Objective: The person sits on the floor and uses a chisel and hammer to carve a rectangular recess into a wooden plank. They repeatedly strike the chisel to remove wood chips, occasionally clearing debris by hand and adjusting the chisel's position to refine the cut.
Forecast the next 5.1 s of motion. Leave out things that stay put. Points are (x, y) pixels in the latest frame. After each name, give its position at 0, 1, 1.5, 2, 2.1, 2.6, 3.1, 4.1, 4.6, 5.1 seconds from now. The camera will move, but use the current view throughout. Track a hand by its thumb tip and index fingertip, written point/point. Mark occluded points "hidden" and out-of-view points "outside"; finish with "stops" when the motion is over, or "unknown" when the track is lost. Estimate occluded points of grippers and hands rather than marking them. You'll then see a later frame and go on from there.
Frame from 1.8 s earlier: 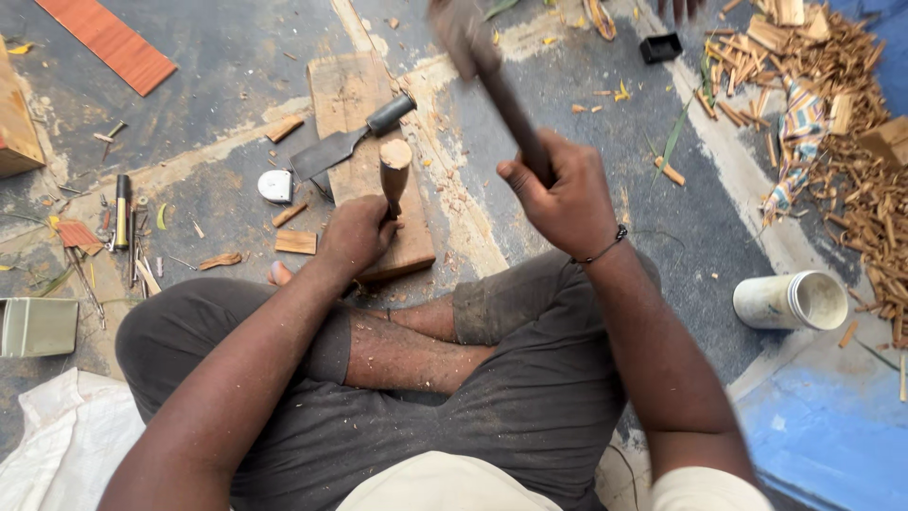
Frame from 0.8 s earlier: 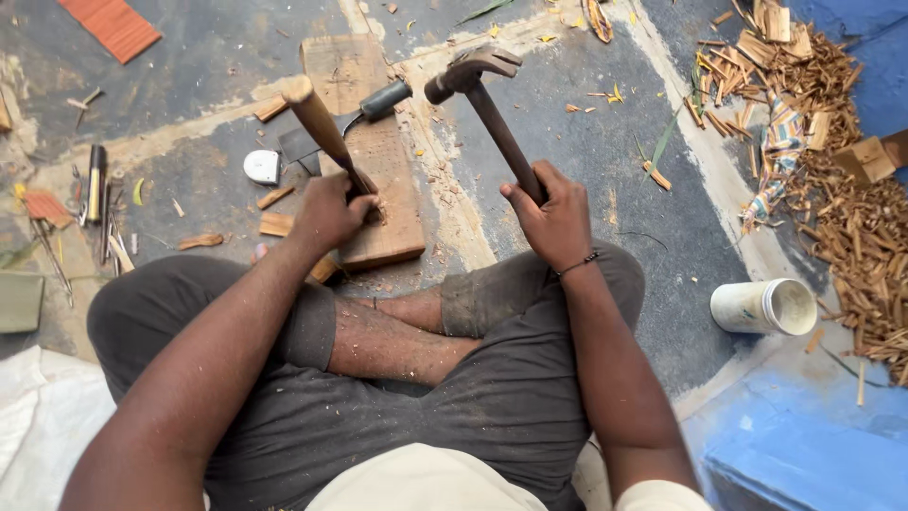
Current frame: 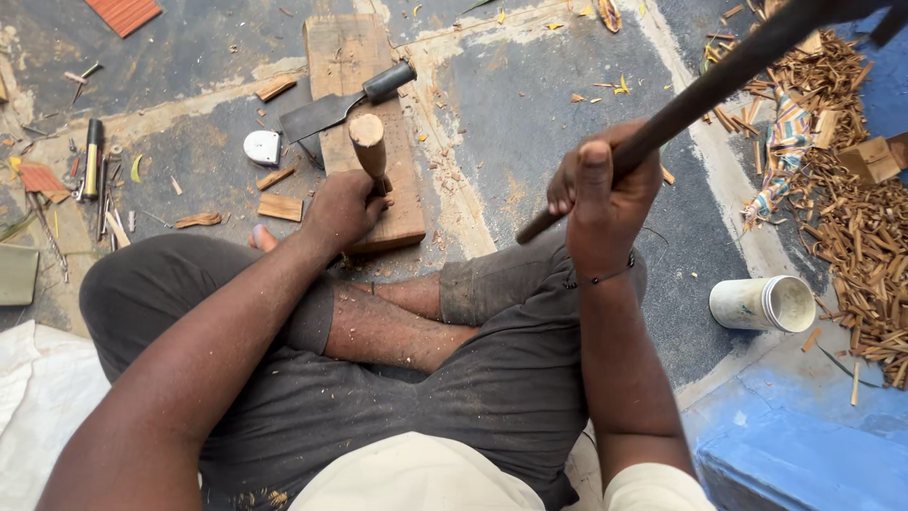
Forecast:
claw hammer: (688, 106) (615, 121) (616, 112) (602, 98) (582, 97) (556, 105) (391, 26) hidden hidden (370, 40)
wooden-handled chisel: (373, 159) (310, 176) (287, 193) (287, 201) (290, 196) (301, 198) (313, 193) (329, 199) (325, 204) (320, 206)
left hand: (387, 200)/(380, 191) (371, 179)/(362, 175) (348, 189)/(339, 184) (344, 192)/(339, 191) (344, 188)/(340, 189) (352, 190)/(348, 192) (358, 189)/(354, 191) (369, 194)/(363, 197) stops
right hand: (599, 152)/(593, 157) (601, 126)/(590, 140) (603, 119)/(591, 138) (574, 127)/(564, 145) (556, 129)/(551, 147) (526, 147)/(532, 156) (364, 79)/(384, 85) unknown

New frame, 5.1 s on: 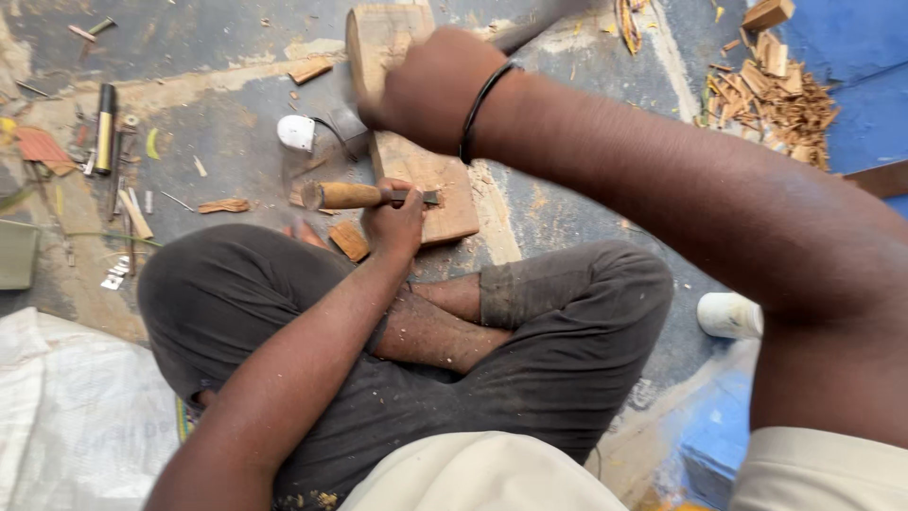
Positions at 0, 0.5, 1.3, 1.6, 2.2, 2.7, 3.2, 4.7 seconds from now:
claw hammer: (504, 43) (529, 146) (571, 204) (624, 178) (642, 158) (674, 205) (531, 178) (513, 161)
wooden-handled chisel: (372, 196) (399, 202) (421, 227) (412, 204) (426, 174) (430, 166) (452, 131) (434, 116)
left hand: (421, 192)/(414, 195) (441, 199)/(431, 196) (460, 210)/(455, 206) (442, 193)/(436, 196) (448, 190)/(435, 192) (433, 194)/(429, 183) (454, 178)/(437, 177) (413, 131)/(372, 93)
right hand: (379, 102)/(379, 88) (498, 155)/(514, 170) (555, 188)/(556, 202) (593, 186)/(615, 174) (606, 171)/(605, 173) (648, 174)/(639, 187) (531, 191)/(531, 196) (433, 215)/(464, 161)

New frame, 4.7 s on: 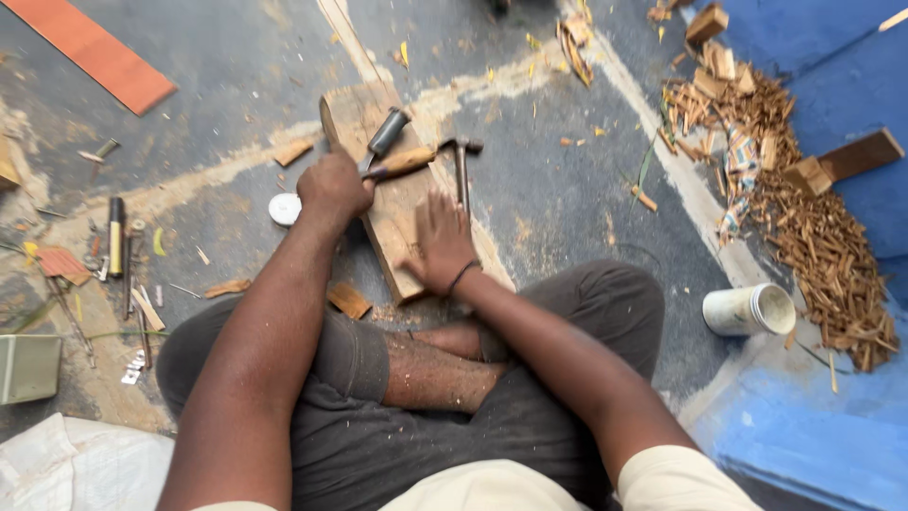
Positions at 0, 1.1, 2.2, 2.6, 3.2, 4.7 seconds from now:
wooden-handled chisel: (383, 169) (171, 181) (227, 195) stops
wide black-handled chisel: (370, 159) (162, 191) (207, 205) stops
left hand: (371, 186)/(331, 161) (223, 221)/(172, 220) (382, 169)/(382, 163) (382, 168)/(386, 163) (429, 177)/(428, 173) (443, 175)/(434, 195)
right hand: (401, 256)/(422, 204) (391, 290)/(423, 230) (384, 284)/(414, 225) (385, 283)/(414, 225) stops

